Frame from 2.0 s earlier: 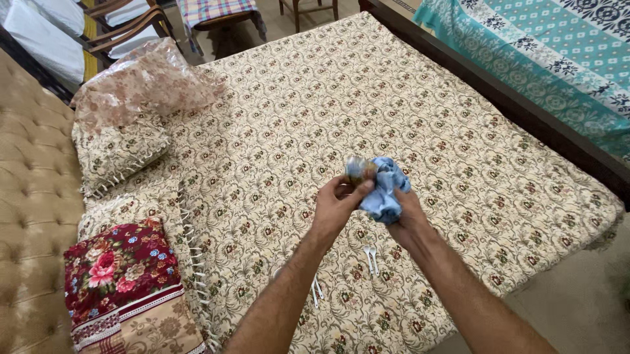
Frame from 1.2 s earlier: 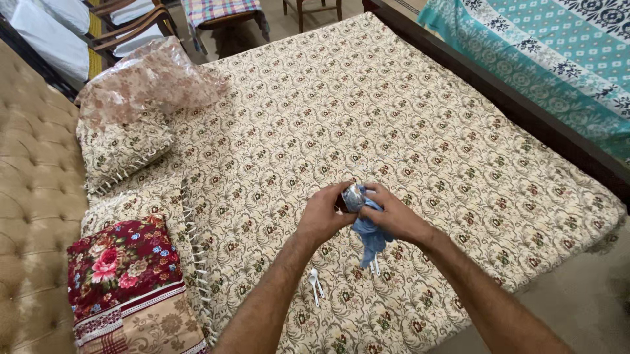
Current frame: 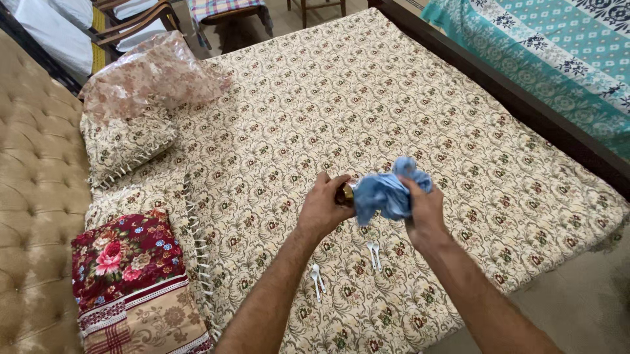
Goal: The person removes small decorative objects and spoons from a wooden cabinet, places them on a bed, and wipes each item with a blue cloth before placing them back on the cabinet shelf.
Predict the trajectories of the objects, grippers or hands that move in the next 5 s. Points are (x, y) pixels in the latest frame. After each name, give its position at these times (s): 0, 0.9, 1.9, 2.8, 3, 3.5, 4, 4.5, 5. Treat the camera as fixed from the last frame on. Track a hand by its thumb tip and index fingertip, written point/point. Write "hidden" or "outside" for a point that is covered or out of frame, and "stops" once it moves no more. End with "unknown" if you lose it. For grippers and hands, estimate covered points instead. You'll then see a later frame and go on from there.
blue cloth: (389, 193) (371, 206) (378, 217) (396, 204) (389, 205) (388, 227) (383, 246) (367, 245) (292, 259)
small gold-trimmed decorative teacup: (346, 194) (352, 193) (355, 206) (370, 201) (363, 202) (376, 229) (388, 242) (392, 252) (392, 252)
left hand: (359, 216)/(348, 180) (356, 215)/(353, 179) (362, 226)/(360, 192) (375, 221)/(366, 187) (372, 221)/(364, 186) (380, 235)/(374, 212) (383, 257)/(375, 236) (364, 253)/(356, 238) (292, 273)/(272, 259)
right hand: (401, 177)/(400, 174) (374, 185)/(363, 204) (364, 207)/(361, 212) (403, 179)/(407, 185) (372, 204)/(372, 204) (387, 238)/(388, 223) (390, 260)/(385, 241) (370, 255)/(369, 236) (297, 269)/(291, 246)

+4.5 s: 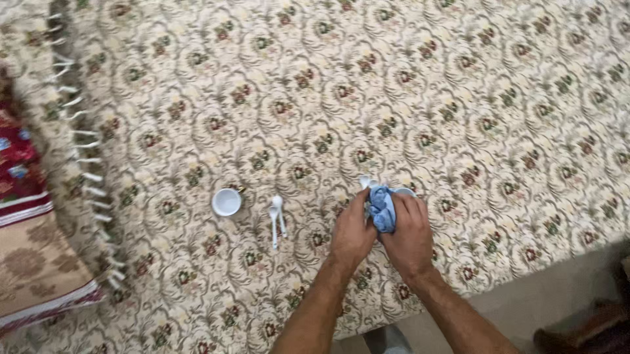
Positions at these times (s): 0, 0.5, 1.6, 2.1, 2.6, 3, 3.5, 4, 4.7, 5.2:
blue cloth: (381, 207) (250, 206) (312, 288) (426, 270) outside outside hidden (567, 251) (490, 254) (442, 265)
small gold-trimmed decorative teacup: (226, 202) (242, 201) (260, 219) (305, 189) (340, 225) (362, 142) (275, 104) (364, 134) (335, 163) (310, 178)
left hand: (372, 217)/(365, 188) (249, 222)/(216, 195) (273, 325)/(233, 247) outside/(360, 225) outside/(457, 314) outside/(330, 173) (254, 176)/(263, 149) unknown
right hand: (382, 223)/(391, 194) (256, 222)/(250, 184) (261, 255)/(262, 244) (504, 275)/(399, 230) outside/(364, 297) unknown

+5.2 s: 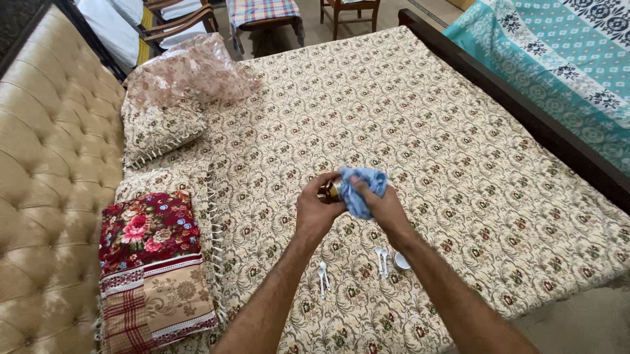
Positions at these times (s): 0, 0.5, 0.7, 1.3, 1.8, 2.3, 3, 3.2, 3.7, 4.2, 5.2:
blue cloth: (361, 190) (372, 196) (381, 194) (412, 209) (397, 210) (418, 205) (405, 203) (391, 203) (425, 210) (416, 219) (425, 246)
small gold-trimmed decorative teacup: (333, 191) (343, 193) (348, 194) (380, 217) (377, 201) (378, 196) (375, 194) (368, 203) (389, 200) (382, 210) (430, 243)
left hand: (353, 203)/(336, 176) (362, 210)/(350, 178) (361, 212)/(350, 183) (393, 235)/(379, 208) (384, 203)/(375, 200) (382, 198)/(371, 196) (379, 205)/(365, 198) (375, 207)/(374, 195) (394, 200)/(386, 192) (394, 220)/(377, 203) (438, 254)/(427, 233)
right hand: (358, 184)/(354, 195) (368, 186)/(364, 198) (373, 187)/(378, 188) (412, 202)/(403, 202) (402, 204)/(385, 208) (420, 205)/(411, 207) (396, 206)/(390, 204) (387, 211)/(405, 188) (419, 204)/(415, 201) (406, 218)/(407, 216) (443, 254)/(439, 252)

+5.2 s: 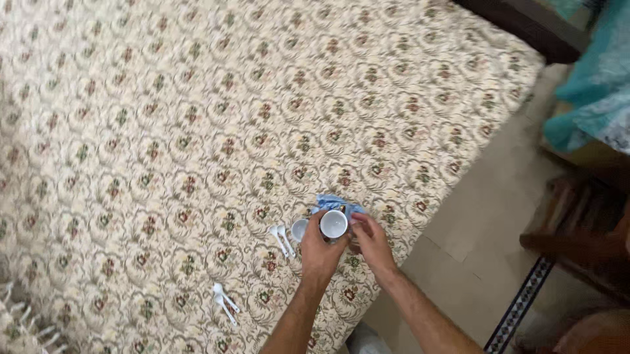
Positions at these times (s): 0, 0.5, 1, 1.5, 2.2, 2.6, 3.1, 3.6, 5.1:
small gold-trimmed decorative teacup: (334, 224) (481, 289) outside hidden hidden hidden hidden hidden hidden
left hand: (348, 235)/(326, 210) (483, 310)/(472, 256) outside unknown
right hand: (354, 222)/(351, 215) (493, 292)/(473, 272) outside unknown

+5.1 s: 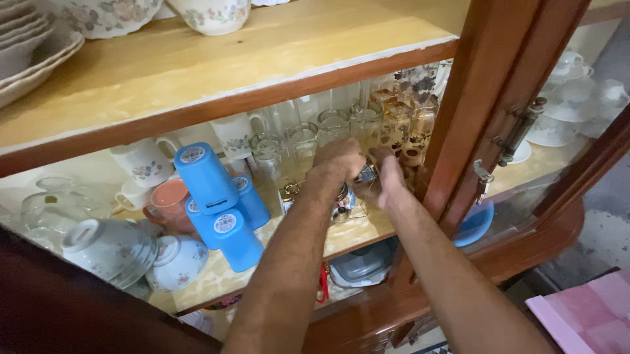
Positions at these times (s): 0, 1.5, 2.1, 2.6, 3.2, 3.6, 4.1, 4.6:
small gold-trimmed decorative teacup: (365, 174) (383, 174) stops
left hand: (358, 163)/(355, 161) outside unknown
right hand: (379, 149)/(364, 152) outside unknown

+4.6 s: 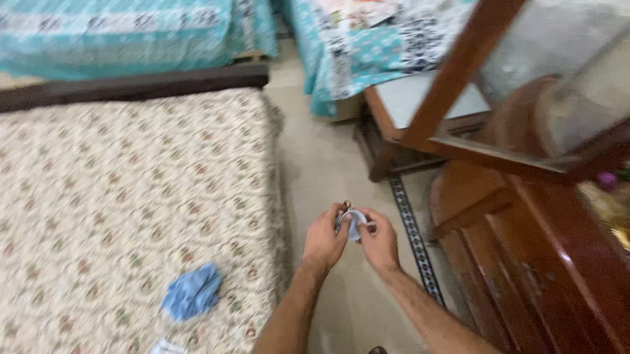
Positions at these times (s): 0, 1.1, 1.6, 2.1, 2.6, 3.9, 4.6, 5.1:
small gold-trimmed decorative teacup: (351, 223) outside outside outside outside hidden hidden hidden
left hand: (348, 217)/(343, 210) outside outside outside outside (229, 272)/(222, 258) (159, 351)/(154, 346) (165, 346)/(159, 342)
right hand: (359, 224)/(357, 211) outside outside outside outside (229, 275)/(223, 257) (152, 336)/(151, 330) (154, 337)/(156, 331)

